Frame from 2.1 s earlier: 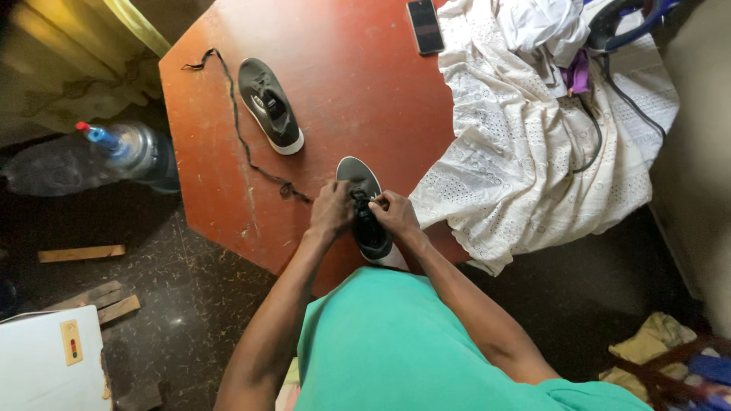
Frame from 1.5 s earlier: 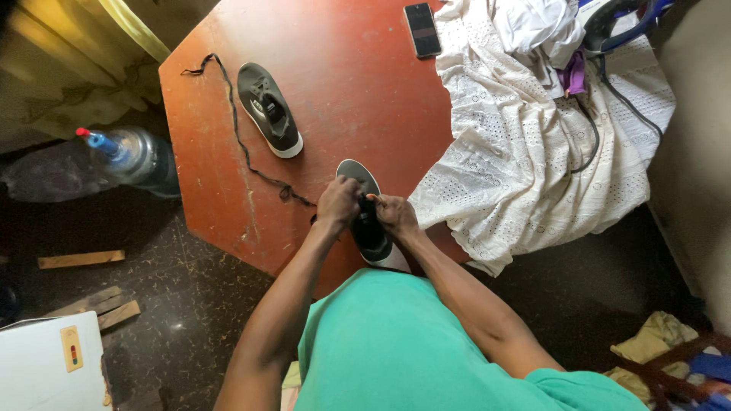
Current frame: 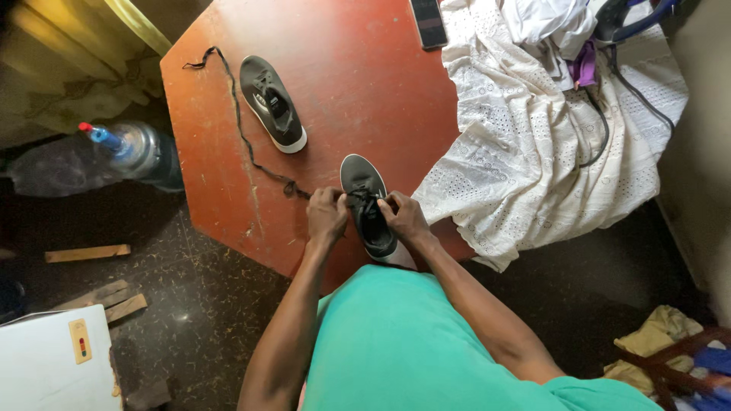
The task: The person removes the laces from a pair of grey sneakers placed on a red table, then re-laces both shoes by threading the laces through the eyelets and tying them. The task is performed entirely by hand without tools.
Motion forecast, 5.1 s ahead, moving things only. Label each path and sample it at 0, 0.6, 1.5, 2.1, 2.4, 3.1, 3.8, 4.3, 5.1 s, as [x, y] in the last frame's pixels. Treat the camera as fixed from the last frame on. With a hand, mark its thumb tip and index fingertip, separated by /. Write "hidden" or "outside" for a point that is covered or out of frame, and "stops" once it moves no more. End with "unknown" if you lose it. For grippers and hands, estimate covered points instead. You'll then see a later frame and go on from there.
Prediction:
black shoelace: [353, 199] [367, 199] [369, 200] [353, 200] [367, 202] [343, 203] [346, 197] [361, 192] [371, 196]
left hand: [343, 196]/[341, 192] [365, 194]/[371, 191] [368, 204]/[373, 194] [344, 200]/[341, 197] [370, 209]/[377, 187] [329, 180]/[331, 177] [368, 217]/[357, 208] [385, 233]/[379, 234] [369, 211]/[362, 197]
right hand: [379, 202]/[386, 206] [381, 202]/[387, 204] [381, 204]/[389, 207] [380, 204]/[387, 206] [381, 205]/[387, 206] [385, 203]/[392, 205] [367, 201]/[361, 191] [376, 183]/[379, 182] [379, 199]/[379, 192]

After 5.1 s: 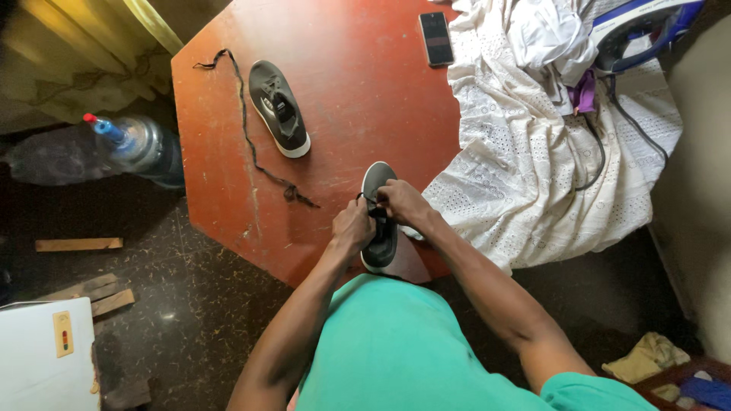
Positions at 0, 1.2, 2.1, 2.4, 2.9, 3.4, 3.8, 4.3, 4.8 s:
black shoelace: [372, 202] [368, 194] [368, 197] [371, 191] [367, 191] [368, 192] [388, 196] [359, 202] [363, 201]
left hand: [369, 217]/[363, 203] [364, 192]/[362, 189] [362, 204]/[363, 193] [363, 200]/[364, 197] [362, 194]/[362, 186] [364, 197]/[364, 192] [381, 211]/[379, 207] [354, 212]/[350, 200] [346, 220]/[342, 210]
right hand: [380, 205]/[380, 199] [377, 191]/[377, 193] [368, 197]/[371, 195] [371, 200]/[371, 189] [366, 198]/[370, 195] [371, 196]/[373, 194] [404, 197]/[408, 196] [363, 215]/[370, 197] [384, 211]/[389, 203]

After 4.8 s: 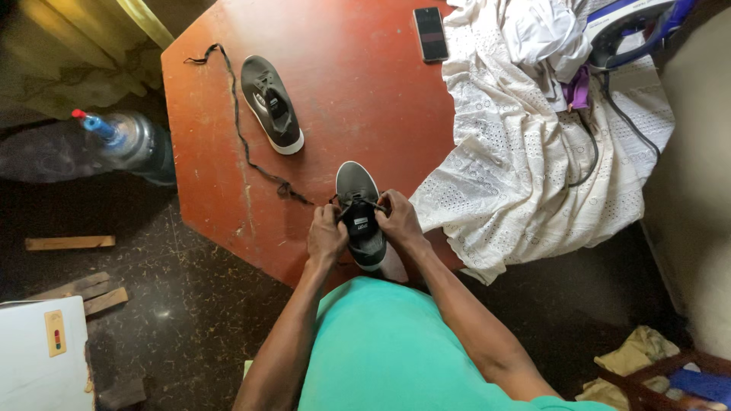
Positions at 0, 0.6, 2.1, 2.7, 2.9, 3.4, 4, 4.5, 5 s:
left hand: [341, 221]/[336, 211] [357, 207]/[360, 195] [358, 204]/[357, 197] [363, 205]/[361, 202] [363, 202]/[359, 199] [364, 192]/[363, 188] [361, 207]/[362, 204] [367, 197]/[368, 191] [361, 203]/[361, 199]
right hand: [379, 212]/[383, 204] [382, 215]/[379, 212] [367, 204]/[368, 199] [370, 202]/[370, 196] [376, 203]/[375, 194] [367, 205]/[371, 204] [378, 195]/[373, 195] [367, 205]/[367, 198] [369, 198]/[368, 194]

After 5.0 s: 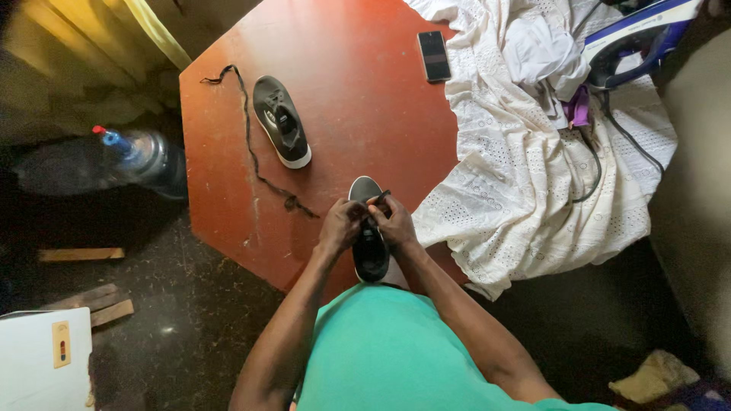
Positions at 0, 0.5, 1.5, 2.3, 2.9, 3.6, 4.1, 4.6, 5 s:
black shoelace: [370, 204] [371, 206] [364, 209] [365, 210] [365, 210] [344, 194] [341, 198] [346, 199] [347, 199]
left hand: [364, 214]/[364, 210] [367, 204]/[369, 200] [351, 224]/[347, 219] [360, 222]/[356, 214] [358, 222]/[357, 216] [365, 207]/[353, 199] [359, 218]/[353, 210] [350, 224]/[351, 212] [372, 222]/[371, 209]
right hand: [371, 208]/[371, 204] [371, 214]/[370, 208] [367, 219]/[371, 212] [373, 197]/[372, 195] [368, 208]/[371, 209] [355, 193]/[348, 186] [368, 231]/[368, 216] [384, 221]/[385, 215] [380, 223]/[385, 216]

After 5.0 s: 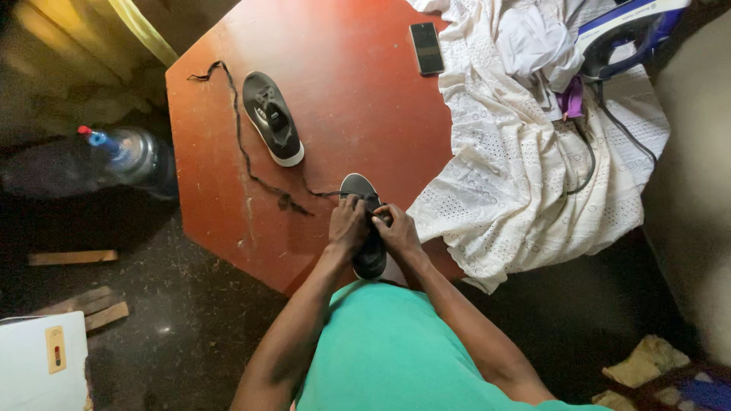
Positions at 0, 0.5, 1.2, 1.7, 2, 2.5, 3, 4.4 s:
grey sneaker with white sole: [363, 226] [364, 227] [364, 228] [366, 227] [366, 227] [366, 225] [370, 202] [358, 202]
black shoelace: [340, 195] [340, 195] [342, 197] [341, 193] [341, 196] [343, 193] [351, 179] [345, 179]
left hand: [366, 218]/[364, 204] [354, 213]/[346, 205] [355, 210]/[348, 208] [374, 217]/[369, 206] [369, 217]/[364, 206] [363, 207]/[356, 196] [353, 187]/[348, 185] [348, 183]/[347, 178]
right hand: [374, 218]/[379, 212] [377, 217]/[381, 211] [377, 218]/[381, 213] [377, 218]/[381, 213] [376, 218]/[381, 214] [381, 210]/[384, 208] [381, 188]/[383, 182] [353, 180]/[357, 167]

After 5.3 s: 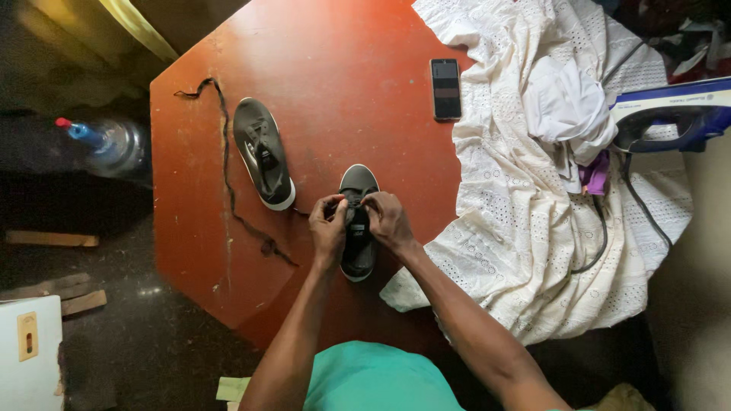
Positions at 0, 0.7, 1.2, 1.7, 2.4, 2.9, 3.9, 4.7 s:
grey sneaker with white sole: [358, 223] [363, 222] [364, 224] [362, 227] [359, 258] [361, 260] [364, 281] [363, 285]
black shoelace: [346, 202] [341, 199] [338, 205] [327, 220] [325, 233] [371, 240] [369, 237] [371, 251]
left hand: [344, 202]/[342, 197] [375, 225]/[367, 219] [365, 225]/[366, 221] [340, 241]/[336, 231] [347, 246]/[343, 241] [348, 251]/[348, 237] [350, 243]/[352, 238] [353, 255]/[354, 256]
right hand: [368, 206]/[366, 202] [366, 207]/[363, 205] [365, 223]/[361, 212] [376, 234]/[379, 226] [351, 238]/[362, 231] [416, 226]/[410, 233] [379, 276]/[381, 267] [371, 276]/[377, 266]

